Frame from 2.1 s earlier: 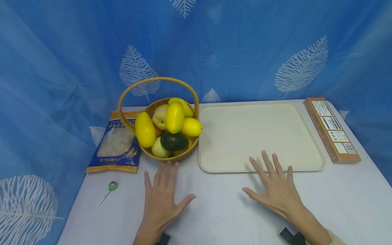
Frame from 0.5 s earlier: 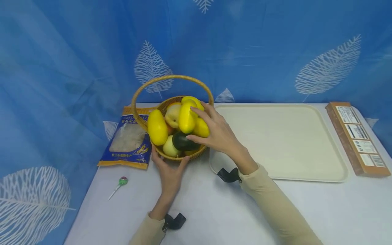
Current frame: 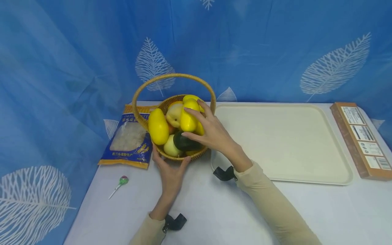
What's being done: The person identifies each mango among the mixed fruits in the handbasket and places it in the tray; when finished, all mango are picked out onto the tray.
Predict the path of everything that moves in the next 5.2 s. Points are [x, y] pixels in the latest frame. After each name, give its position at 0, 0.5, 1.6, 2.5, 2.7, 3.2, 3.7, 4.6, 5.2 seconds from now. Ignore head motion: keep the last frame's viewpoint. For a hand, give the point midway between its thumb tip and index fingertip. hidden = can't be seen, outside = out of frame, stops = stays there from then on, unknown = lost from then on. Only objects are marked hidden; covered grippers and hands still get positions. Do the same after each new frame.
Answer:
yellow mango: [189, 116] [194, 113] [228, 113] [228, 115] [229, 116] [229, 115] [236, 120] stops
yellow mango: [200, 127] [200, 127] [200, 127] [200, 127] [200, 127] [200, 127] [200, 127] [203, 124] [231, 93]
right hand: [185, 122] [190, 123] [227, 114] [230, 118] [230, 117] [228, 115] [210, 126] [207, 127] [239, 103]

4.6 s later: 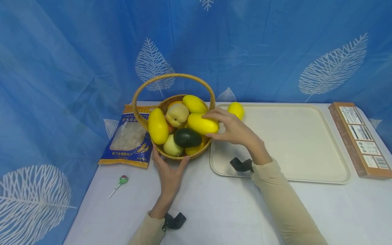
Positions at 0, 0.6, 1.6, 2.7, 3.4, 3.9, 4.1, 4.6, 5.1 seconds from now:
yellow mango: [203, 124] [230, 93] [255, 107] [254, 117] stops
right hand: [206, 126] [238, 102] [260, 109] [257, 116] [208, 125] [181, 139] [173, 139] [156, 137] [156, 137]

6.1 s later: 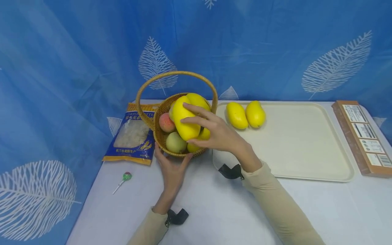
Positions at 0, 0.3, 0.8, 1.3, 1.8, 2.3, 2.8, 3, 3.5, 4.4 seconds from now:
yellow mango: [186, 118] [213, 98] [263, 89] [280, 103] [278, 114] stops
right hand: [187, 132] [214, 113] [264, 98] [281, 107] [279, 116] [280, 114] [279, 104] [268, 101] [233, 112] [194, 134]

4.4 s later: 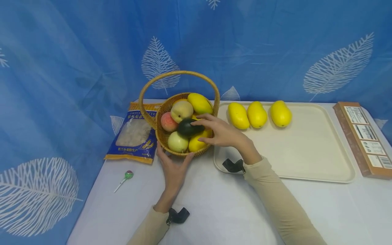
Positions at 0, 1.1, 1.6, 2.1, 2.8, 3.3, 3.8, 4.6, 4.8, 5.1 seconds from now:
yellow mango with green patch: [200, 104] [200, 104] [197, 102] [198, 106] [201, 110] [208, 111] [219, 116] [236, 144] stops
right hand: [196, 133] [186, 115] [184, 111] [191, 112] [197, 116] [205, 119] [218, 126] [233, 152] stops

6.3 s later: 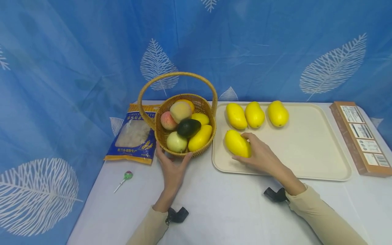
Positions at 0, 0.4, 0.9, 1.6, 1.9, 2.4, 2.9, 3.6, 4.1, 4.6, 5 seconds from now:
right hand: [240, 147] [239, 147] [237, 143] [197, 146] [196, 146] [194, 147] [190, 147] [197, 142] [201, 139] [205, 139] [209, 137]

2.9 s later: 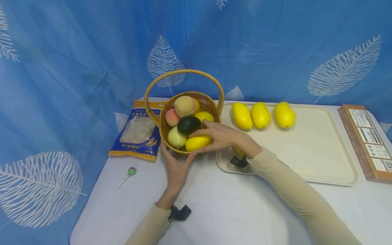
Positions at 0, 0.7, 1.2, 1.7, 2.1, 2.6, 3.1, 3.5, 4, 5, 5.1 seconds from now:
yellow mango with green tip: [200, 142] [202, 138] [206, 137] [209, 137] [212, 137] [218, 134] [257, 111] [306, 102] [311, 111] [306, 116] [306, 116]
right hand: [195, 146] [203, 141] [207, 138] [210, 138] [215, 136] [222, 136] [264, 117] [310, 105] [315, 112] [306, 119] [306, 119]

